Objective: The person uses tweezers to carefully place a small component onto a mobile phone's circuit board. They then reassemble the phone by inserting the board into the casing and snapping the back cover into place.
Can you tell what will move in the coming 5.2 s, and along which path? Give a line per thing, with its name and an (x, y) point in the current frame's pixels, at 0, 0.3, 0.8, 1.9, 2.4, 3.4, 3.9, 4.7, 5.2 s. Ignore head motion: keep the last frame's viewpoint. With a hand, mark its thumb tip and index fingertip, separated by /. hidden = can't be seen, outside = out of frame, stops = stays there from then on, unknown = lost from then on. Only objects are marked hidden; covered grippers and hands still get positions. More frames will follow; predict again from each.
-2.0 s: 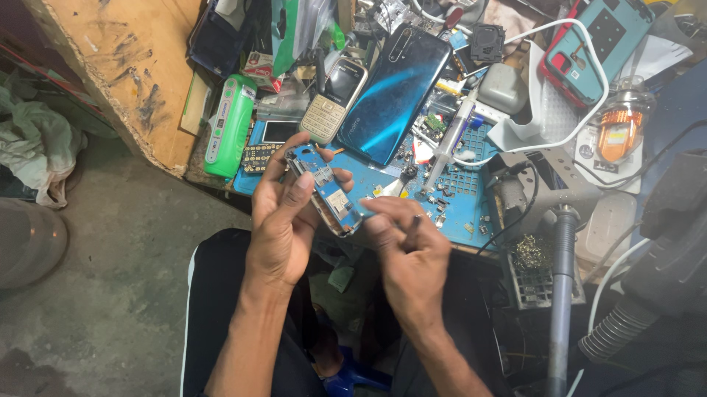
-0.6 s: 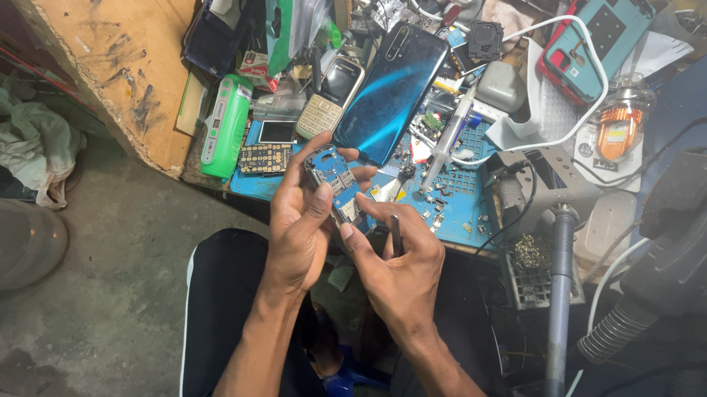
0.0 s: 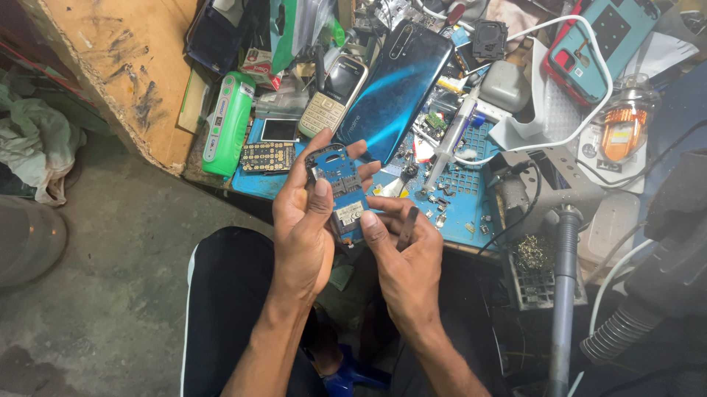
right hand: (366, 216)/(366, 203) (370, 214)/(372, 199) (343, 224)/(368, 186) (342, 225)/(351, 186) (343, 220)/(349, 185) (348, 220)/(350, 184) (344, 220)/(348, 187) (345, 223)/(347, 187) (334, 228)/(343, 188)

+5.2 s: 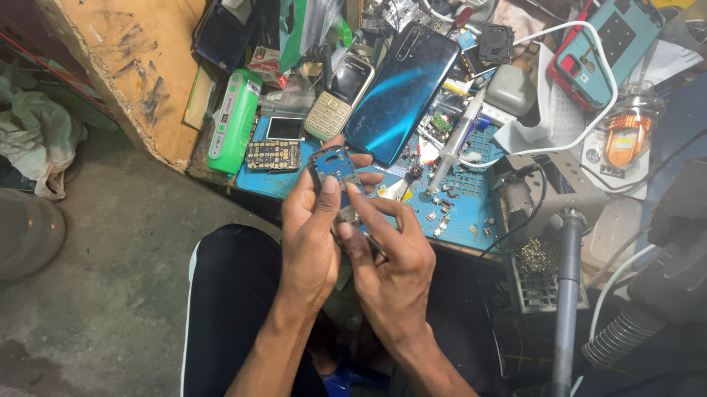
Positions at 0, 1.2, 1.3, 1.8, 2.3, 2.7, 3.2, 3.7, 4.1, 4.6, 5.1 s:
small keypad phone with exposed blue circuit board: (341, 190) (338, 196) (338, 197) (346, 195) (358, 196) (356, 196) (355, 199) (355, 202) (351, 203) (350, 204) (339, 207)
metal tweezers: hidden (415, 232) (412, 233) (396, 234) (401, 231) (396, 234) (380, 236) (381, 243) (372, 235) (393, 236) (412, 236)
left hand: (333, 175)/(344, 140) (294, 173)/(335, 136) (294, 172)/(334, 136) (300, 179)/(345, 142) (325, 181)/(362, 153) (327, 181)/(360, 152) (327, 178)/(363, 155) (332, 182)/(370, 161) (320, 183)/(359, 158) (319, 186)/(359, 157) (312, 177)/(336, 150)
right hand: (342, 228)/(352, 189) (366, 216)/(368, 210) (369, 218)/(369, 212) (344, 225)/(371, 194) (348, 218)/(372, 193) (354, 218)/(372, 190) (352, 220)/(360, 187) (356, 221)/(359, 190) (350, 228)/(357, 193) (345, 228)/(355, 193) (367, 220)/(361, 222)

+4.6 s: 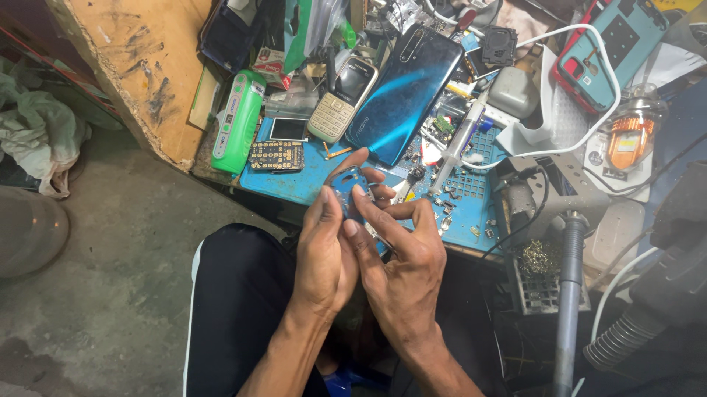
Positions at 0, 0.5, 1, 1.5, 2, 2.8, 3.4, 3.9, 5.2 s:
small keypad phone with exposed blue circuit board: (352, 204) (341, 207) (337, 208) (331, 208) (334, 210) (337, 208) (338, 208) (318, 197) (332, 208)
metal tweezers: (395, 236) (414, 237) (410, 246) (399, 253) (394, 266) hidden hidden (404, 258) (404, 247)
left hand: (321, 185)/(362, 157) (315, 176)/(339, 149) (321, 178)/(345, 164) (302, 178)/(332, 166) (300, 186)/(322, 187) (340, 194)/(336, 180) (340, 190)/(337, 179) (286, 175)/(308, 130) (292, 180)/(314, 166)
right hand: (348, 227)/(358, 192) (369, 219)/(363, 222) (364, 224)/(361, 226) (341, 236)/(350, 225) (342, 238)/(358, 228) (349, 233)/(360, 223) (347, 233)/(362, 222) (350, 233)/(365, 213) (356, 230)/(361, 237)

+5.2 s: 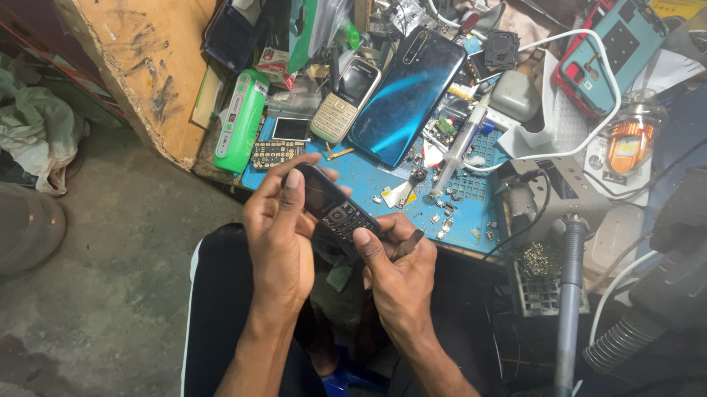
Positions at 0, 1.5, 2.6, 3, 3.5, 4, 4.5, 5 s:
small keypad phone with exposed blue circuit board: (334, 207) (287, 214) (329, 192) (327, 187) (317, 182) (324, 185) (330, 188) (319, 185)
metal tweezers: (404, 247) (393, 249) (413, 241) (408, 245) (412, 252) (417, 260) (414, 264) (424, 251)
left hand: (294, 179)/(316, 165) (221, 177)/(248, 185) (353, 212)/(311, 155) (351, 208)/(307, 150) (338, 198)/(285, 147) (351, 203)/(295, 155) (359, 208)/(302, 159) (346, 198)/(286, 151)
right hand: (358, 229)/(362, 237) (352, 234)/(343, 222) (382, 217)/(362, 226) (360, 232)/(357, 220) (379, 225)/(379, 220) (362, 233)/(372, 228) (365, 228)/(375, 229) (392, 222)/(385, 221)

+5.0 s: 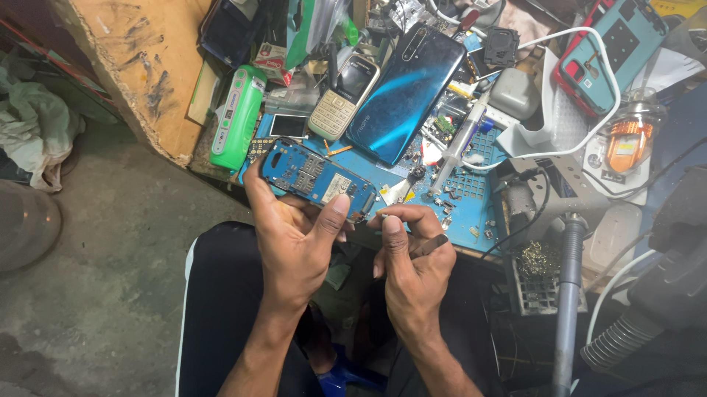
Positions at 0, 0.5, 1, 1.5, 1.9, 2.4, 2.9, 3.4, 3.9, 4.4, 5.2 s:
small keypad phone with exposed blue circuit board: (318, 182) (313, 182) (310, 182) (309, 182) (309, 182) (307, 180) (311, 181) (314, 182) (334, 183) (338, 193) (335, 216)
metal tweezers: (423, 249) (420, 237) (415, 248) (428, 250) (426, 249) (436, 236) (415, 255) (410, 254) (420, 240) (415, 241) (408, 250)
left hand: (345, 196)/(285, 148) (339, 193)/(290, 149) (332, 192)/(288, 146) (331, 193)/(287, 147) (330, 193)/(285, 147) (328, 192)/(287, 150) (339, 195)/(281, 151) (342, 196)/(282, 154) (357, 202)/(317, 148) (347, 200)/(335, 165) (324, 194)/(324, 183)
right hand: (391, 220)/(384, 219) (387, 211)/(375, 224) (405, 206)/(386, 203) (403, 223)/(394, 218) (415, 226)/(395, 228) (402, 203)/(416, 173) (368, 227)/(367, 217) (357, 227)/(359, 218) (378, 216)/(378, 198) (372, 220)/(370, 207) (356, 229)/(362, 222)

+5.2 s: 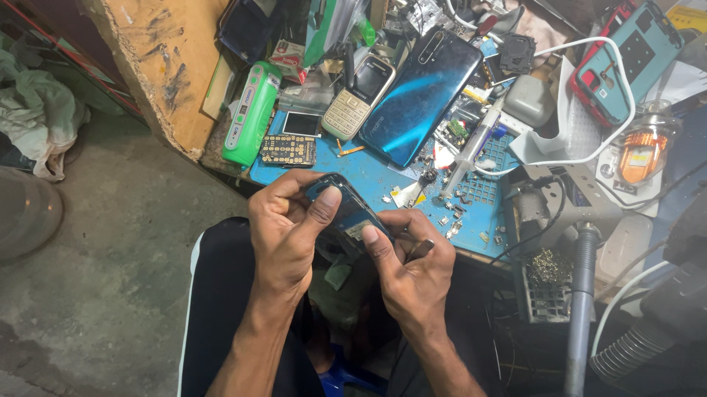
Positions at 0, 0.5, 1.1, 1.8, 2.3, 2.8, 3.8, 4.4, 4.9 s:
small keypad phone with exposed blue circuit board: (348, 215) (352, 216) (354, 212) (309, 195) (293, 195) stops
metal tweezers: (419, 251) (419, 251) (420, 248) (426, 254) (408, 243) (407, 242) (381, 257) (379, 259) (381, 266)
left hand: (339, 193)/(339, 181) (329, 184)/(345, 175) (327, 192)/(353, 154) (269, 170)/(296, 127) (249, 166)/(290, 129) (250, 161)/(287, 127) (254, 161)/(290, 127) stops
right hand: (368, 229)/(374, 222) (368, 229)/(376, 223) (372, 228)/(376, 225) (454, 214)/(401, 214) (499, 235)/(414, 224) (403, 234)/(404, 231) (352, 251)/(351, 243) (346, 256)/(346, 246) (349, 262)/(347, 249)

